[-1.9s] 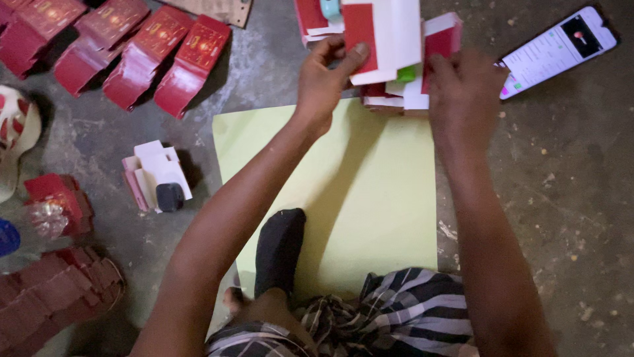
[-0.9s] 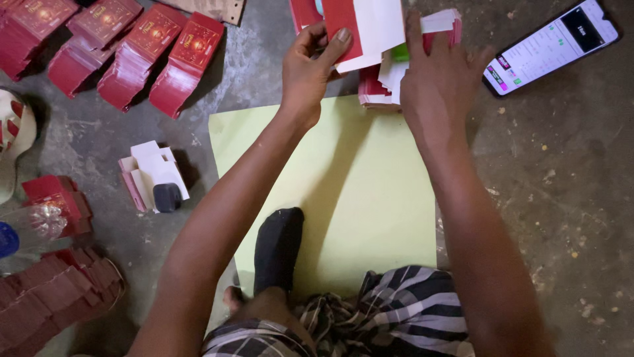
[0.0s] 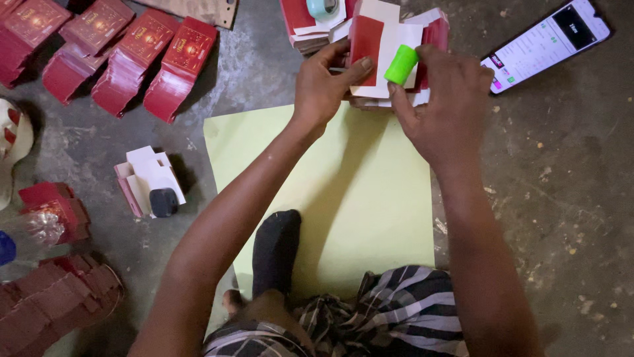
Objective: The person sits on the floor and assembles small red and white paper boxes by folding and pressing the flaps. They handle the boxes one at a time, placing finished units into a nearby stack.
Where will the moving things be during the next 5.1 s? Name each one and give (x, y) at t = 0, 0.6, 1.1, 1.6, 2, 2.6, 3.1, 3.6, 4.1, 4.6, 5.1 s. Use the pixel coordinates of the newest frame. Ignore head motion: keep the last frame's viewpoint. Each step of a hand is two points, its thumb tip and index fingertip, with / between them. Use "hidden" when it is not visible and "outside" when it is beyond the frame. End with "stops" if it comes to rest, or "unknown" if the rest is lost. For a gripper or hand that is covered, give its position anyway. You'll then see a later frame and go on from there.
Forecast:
small bundle of red and white box blanks: (384, 52) (384, 62) (385, 68) (383, 67) (377, 70) (377, 80) (316, 51) outside outside outside outside
thick stack of red and white box blanks: (404, 65) (404, 65) (404, 65) (404, 65) (400, 70) (399, 80) (341, 61) outside outside outside outside
small bright green block: (401, 64) (413, 85) (396, 186) stops
left hand: (370, 59)/(364, 42) (375, 42)/(339, 30) (372, 52)/(356, 33) (369, 53)/(350, 39) (364, 54)/(356, 49) (366, 57)/(352, 46) (288, 37)/(293, 19) outside outside outside outside
right hand: (399, 94)/(424, 60) (414, 107)/(436, 80) (402, 190)/(413, 166) (450, 71)/(429, 72) (444, 69)/(424, 69) (449, 78)/(434, 66) (413, 82)/(391, 67) outside outside outside outside

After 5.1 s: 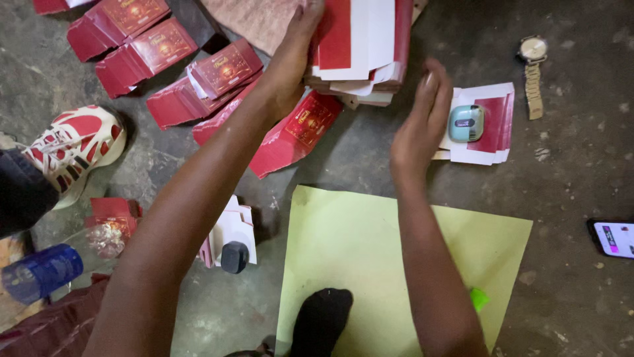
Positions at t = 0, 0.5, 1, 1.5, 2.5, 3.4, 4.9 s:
small bundle of red and white box blanks: (355, 35) (345, 26) (351, 23) (351, 23) (351, 23) (351, 23) hidden
small bright green block: (477, 298) (477, 298) (475, 298) (389, 107) (365, 62) (365, 62) hidden
black rounded case: (234, 257) (234, 257) (234, 257) (234, 257) (234, 257) (247, 251) (253, 268)
bunch of small red and white box blanks: (230, 230) (230, 230) (230, 230) (230, 230) (230, 230) (237, 215) (401, 324)
left hand: (313, 3)/(321, 1) (295, 2)/(324, 8) outside/(315, 5) (295, 9)/outside (272, 40)/(266, 17) (237, 268)/(211, 254) (398, 344)/(415, 319)
right hand: (434, 85)/(428, 65) (424, 224)/(429, 213) (451, 290)/(475, 279) (378, 122)/(394, 97) (380, 288)/(381, 280) (257, 282)/(249, 256) outside/(438, 341)

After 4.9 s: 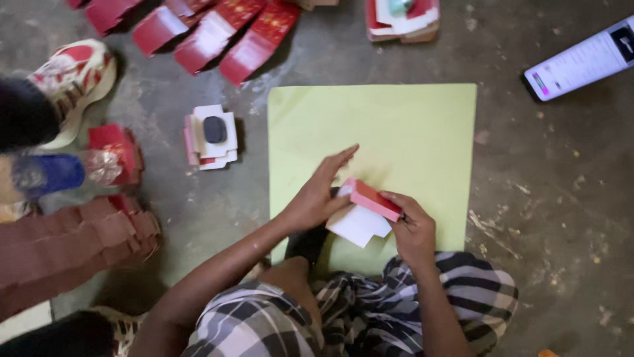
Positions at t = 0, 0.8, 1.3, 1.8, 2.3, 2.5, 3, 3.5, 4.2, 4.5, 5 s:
bunch of small red and white box blanks: (363, 212) (345, 220) (358, 189) (355, 197) (342, 191) (338, 193) (334, 189) (329, 190) (326, 194) stops
left hand: (347, 195)/(354, 165) (345, 202)/(348, 193) (347, 182)/(339, 157) (331, 182)/(330, 169) (330, 192)/(339, 189) (332, 191)/(335, 193) (349, 199)/(350, 199) (342, 200)/(344, 201) (334, 201)/(336, 198) (333, 201)/(335, 200) (329, 198)/(331, 198)
right hand: (385, 217)/(384, 195) (354, 207)/(363, 198) (373, 191)/(373, 184) (366, 193)/(365, 184) (355, 204)/(350, 204) (355, 207)/(350, 204) (361, 207)/(359, 204) (340, 215)/(341, 209) (349, 225)/(349, 218) (353, 201)/(357, 188) (350, 198)/(357, 182)

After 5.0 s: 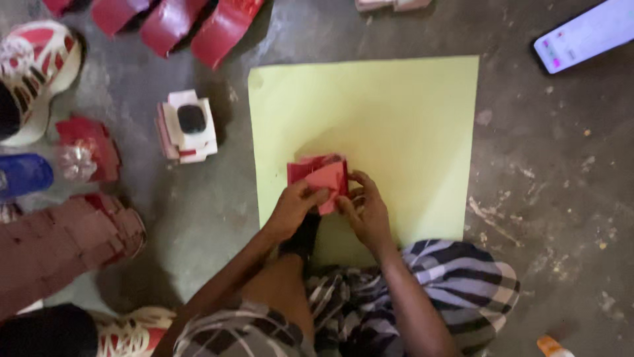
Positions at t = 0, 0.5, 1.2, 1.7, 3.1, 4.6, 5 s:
right hand: (351, 189)/(359, 171) (352, 185)/(359, 172) (350, 190)/(359, 173) (349, 188)/(356, 175) (353, 189)/(360, 173) (351, 223)/(349, 212) (350, 186)/(358, 173)

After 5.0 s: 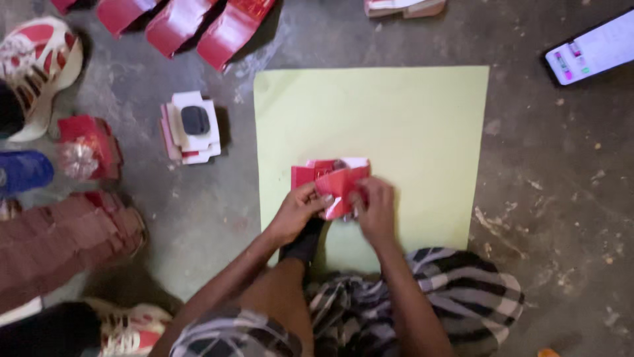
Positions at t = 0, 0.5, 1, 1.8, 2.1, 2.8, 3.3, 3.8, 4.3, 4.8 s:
right hand: (352, 188)/(360, 175) (352, 189)/(358, 179) (349, 190)/(361, 173) (347, 194)/(359, 176) (354, 188)/(360, 175) (351, 192)/(358, 179) (353, 192)/(361, 177) (355, 189)/(360, 179) (361, 222)/(365, 218) (364, 196)/(365, 186)

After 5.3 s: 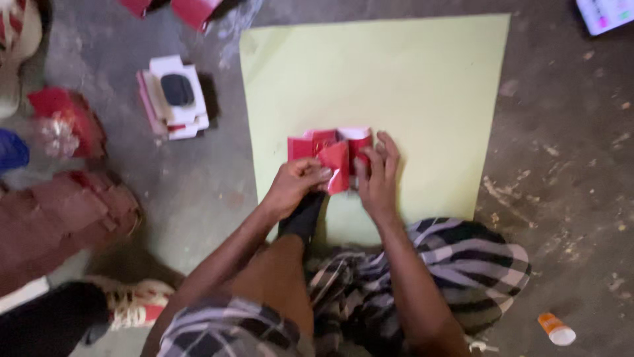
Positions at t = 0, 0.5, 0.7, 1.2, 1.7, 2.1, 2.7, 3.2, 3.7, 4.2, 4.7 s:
bunch of small red and white box blanks: (331, 158) (331, 152) (333, 153) (330, 159) (333, 154) (331, 154) (329, 151) (339, 157) (343, 153) (338, 154) (338, 156)
left hand: (325, 171)/(328, 171) (327, 171)/(330, 171) (328, 171)/(331, 170) (328, 170)/(331, 170) (328, 170)/(330, 170) (327, 169)/(329, 170) (331, 164)/(330, 160) (326, 136)/(333, 148) (337, 170)/(344, 172) (319, 168)/(325, 156) (324, 169)/(329, 160)
right hand: (350, 165)/(356, 151) (349, 166)/(357, 150) (349, 166)/(359, 148) (354, 160)/(361, 146) (352, 163)/(359, 150) (350, 163)/(356, 150) (354, 162)/(360, 147) (368, 170)/(370, 155) (338, 186)/(338, 179) (338, 186)/(340, 175) (347, 166)/(361, 148)

